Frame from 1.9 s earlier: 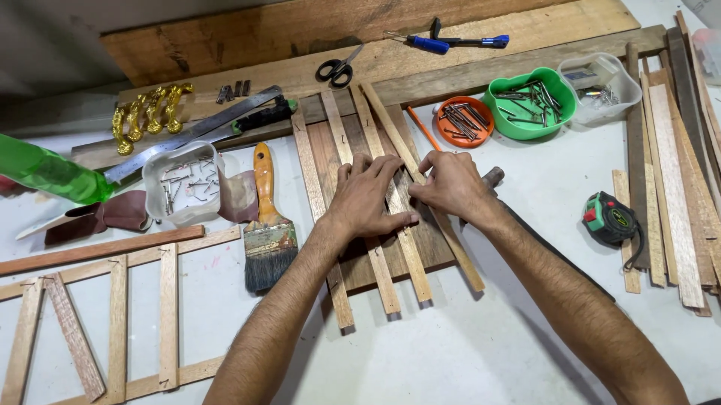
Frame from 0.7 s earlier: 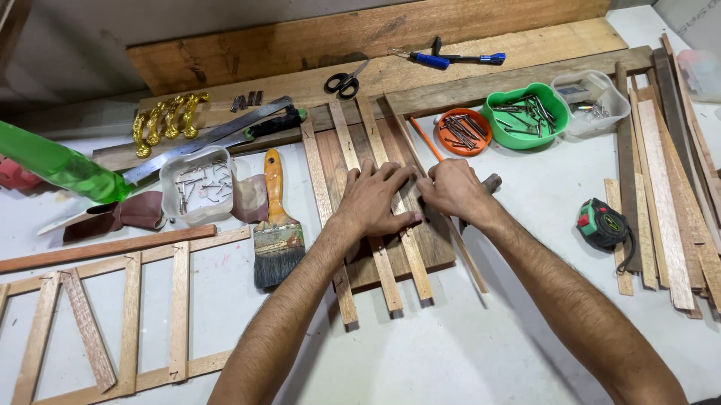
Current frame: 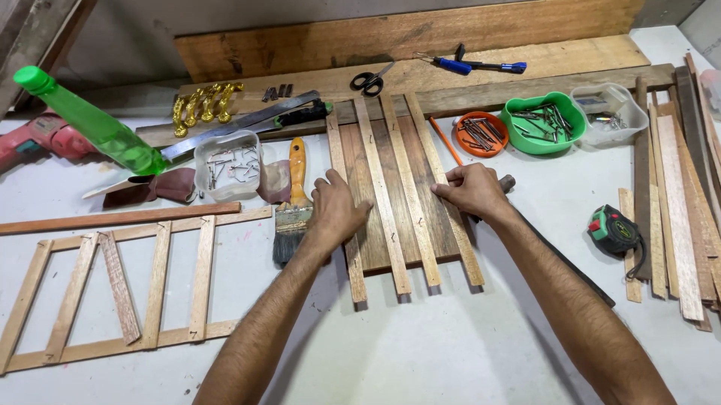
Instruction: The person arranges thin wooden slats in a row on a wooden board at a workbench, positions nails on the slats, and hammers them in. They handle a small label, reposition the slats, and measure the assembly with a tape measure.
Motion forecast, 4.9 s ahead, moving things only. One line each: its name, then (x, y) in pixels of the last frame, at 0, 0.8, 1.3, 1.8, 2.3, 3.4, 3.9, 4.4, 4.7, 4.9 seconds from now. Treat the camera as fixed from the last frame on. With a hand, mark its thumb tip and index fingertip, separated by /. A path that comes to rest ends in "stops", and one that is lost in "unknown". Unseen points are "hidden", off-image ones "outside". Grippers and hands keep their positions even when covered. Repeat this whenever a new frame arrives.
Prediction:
thin wooden slat: (444, 189) (450, 214) (448, 210) (440, 205) (458, 212) (443, 204) (443, 206) (441, 198) (447, 201) (450, 205)
left hand: (370, 205)/(328, 174) (411, 216)/(408, 177) (423, 217)/(415, 184) (419, 217)/(411, 183) (429, 220)/(414, 180) (424, 217)/(400, 176) (367, 198)/(333, 181) (367, 198)/(331, 183) (428, 205)/(419, 164) (443, 219)/(433, 172)
right hand: (434, 190)/(447, 184) (444, 209)/(457, 198) (439, 205)/(454, 200) (432, 211)/(448, 208) (462, 206)/(465, 211) (436, 195)/(447, 193) (432, 220)/(450, 196) (432, 215)/(446, 196) (438, 215)/(450, 204) (455, 197)/(460, 191)

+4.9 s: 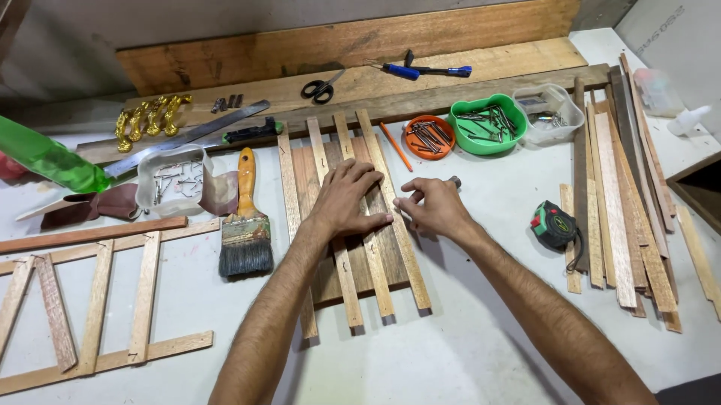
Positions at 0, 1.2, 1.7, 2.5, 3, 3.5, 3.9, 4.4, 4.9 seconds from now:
green and black tape measure: (553, 225) (553, 225) (553, 225) (551, 216) (496, 178) (375, 156) (450, 149) (455, 153) (447, 156)
left hand: (390, 222)/(379, 177) (388, 225)/(378, 177) (393, 215)/(380, 175) (525, 217)/(533, 190) (479, 192)/(453, 177) (296, 163)/(283, 168) (353, 177)/(343, 180) (371, 178)/(362, 177) (371, 177)/(362, 179)
right hand: (398, 199)/(406, 193) (390, 208)/(398, 206) (399, 202)/(408, 199) (538, 238)/(564, 210) (485, 191)/(485, 156) (355, 176)/(348, 146) (441, 162)/(429, 149) (445, 168)/(438, 155) (436, 168)/(431, 157)

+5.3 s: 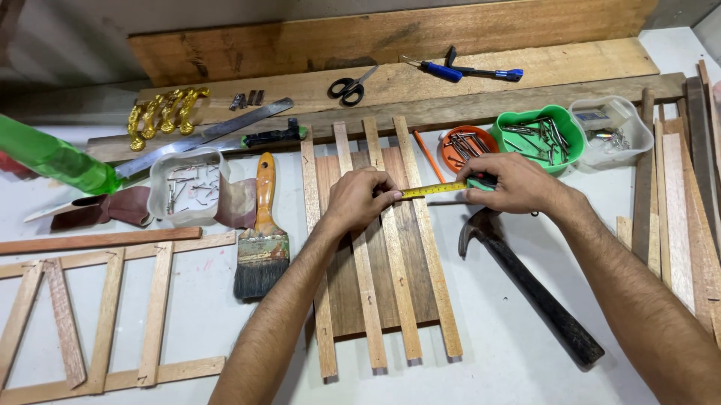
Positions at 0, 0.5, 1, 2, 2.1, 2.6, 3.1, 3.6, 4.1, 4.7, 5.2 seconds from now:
green and black tape measure: (481, 182) (535, 204) (567, 238) (584, 250) stops
left hand: (401, 198)/(391, 196) (492, 209)/(493, 193) (551, 250)/(545, 230) (438, 222)/(429, 194) (392, 223)/(378, 199) (128, 258)/(110, 244) (159, 200)/(150, 194) (196, 176)/(204, 172) (205, 180)/(210, 166) (218, 185)/(220, 176) (205, 177)/(211, 176)
right hand: (467, 199)/(463, 182) (521, 230)/(535, 183) (558, 260)/(587, 233) (448, 242)/(471, 225) (406, 234)/(435, 228) (213, 257)/(238, 247) (205, 202)/(222, 196) (216, 174)/(211, 159) (220, 170)/(218, 155) (246, 177)/(244, 161) (256, 181)/(252, 164)

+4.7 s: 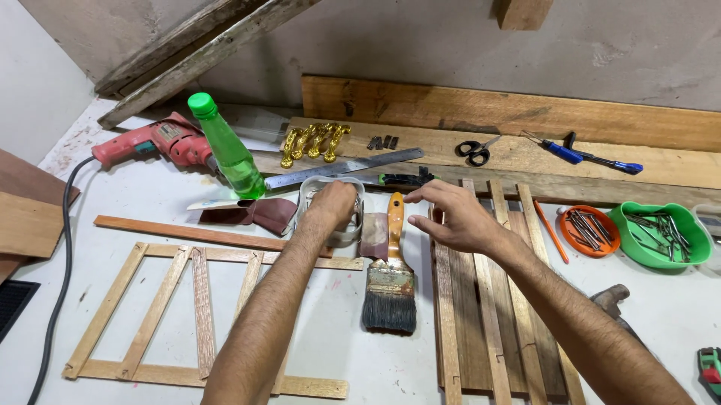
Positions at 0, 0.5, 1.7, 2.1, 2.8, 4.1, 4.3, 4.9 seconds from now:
small metal nail: hidden hidden (403, 165) (614, 207) outside (629, 289) (577, 280) (600, 280)
left hand: (344, 213)/(345, 205) (339, 204)/(343, 204) (413, 173)/(413, 148) (598, 222)/(592, 193) outside (637, 303)/(630, 291) (579, 289)/(573, 280) (604, 288)/(589, 280)
right hand: (410, 219)/(407, 203) (415, 224)/(410, 207) (432, 224)/(426, 199) (657, 213)/(616, 195) outside (640, 289)/(621, 286) (603, 281)/(574, 279) (626, 278)/(597, 279)

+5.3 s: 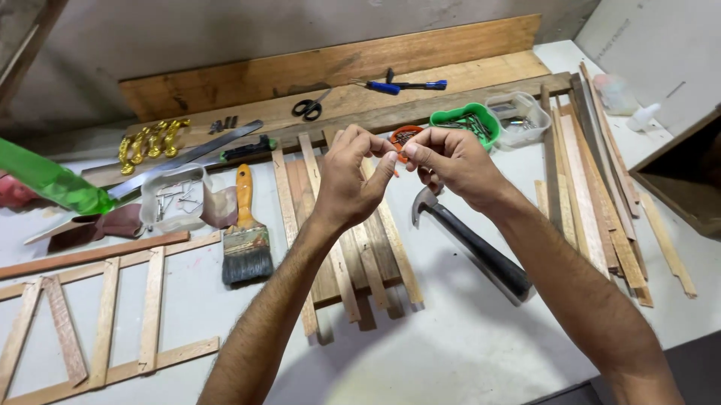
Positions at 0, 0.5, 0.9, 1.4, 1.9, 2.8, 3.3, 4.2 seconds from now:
black-handled claw hammer: (469, 240) (471, 236) (466, 236) (451, 212) (374, 214) (367, 214) (364, 214) (355, 208)
small metal nail: (399, 154) (392, 162) (334, 164) (303, 198) (298, 210) (297, 211) (299, 212) (295, 208)
left hand: (394, 156)/(388, 155) (392, 166)/(388, 168) (337, 158)/(336, 159) (297, 198)/(292, 197) (293, 205)/(291, 203) (281, 217)/(293, 209) (282, 216)/(294, 207) (309, 234)/(298, 211)
right hand: (412, 145)/(411, 158) (442, 229)/(453, 216) (449, 233)/(456, 219) (425, 201)/(432, 194) (345, 208)/(349, 205) (341, 209)/(344, 206) (337, 211)/(340, 207) (330, 206)/(335, 203)

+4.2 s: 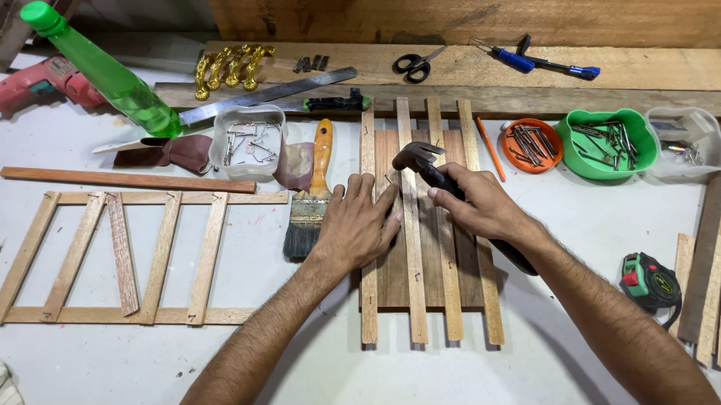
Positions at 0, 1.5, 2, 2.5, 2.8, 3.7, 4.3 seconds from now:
thin wooden slat: (483, 247) (483, 247) (483, 247) (483, 247) (483, 247) (483, 247) (472, 217)
black-handled claw hammer: (465, 205) (433, 201) (578, 237) (609, 273) (630, 311) stops
small metal nail: (389, 180) hidden hidden hidden hidden (500, 191) (424, 177)
left hand: (397, 216)/(390, 184) (397, 217)/(380, 193) (396, 188)/(394, 179) (386, 171)/(387, 162) (392, 172)/(393, 157) (492, 210)/(496, 187) (425, 180)/(420, 174)
right hand: (434, 193)/(437, 188) (416, 198)/(416, 182) (533, 207)/(549, 191) (546, 234)/(558, 217) (551, 214)/(566, 193) (517, 209)/(509, 186) (463, 195)/(488, 179)

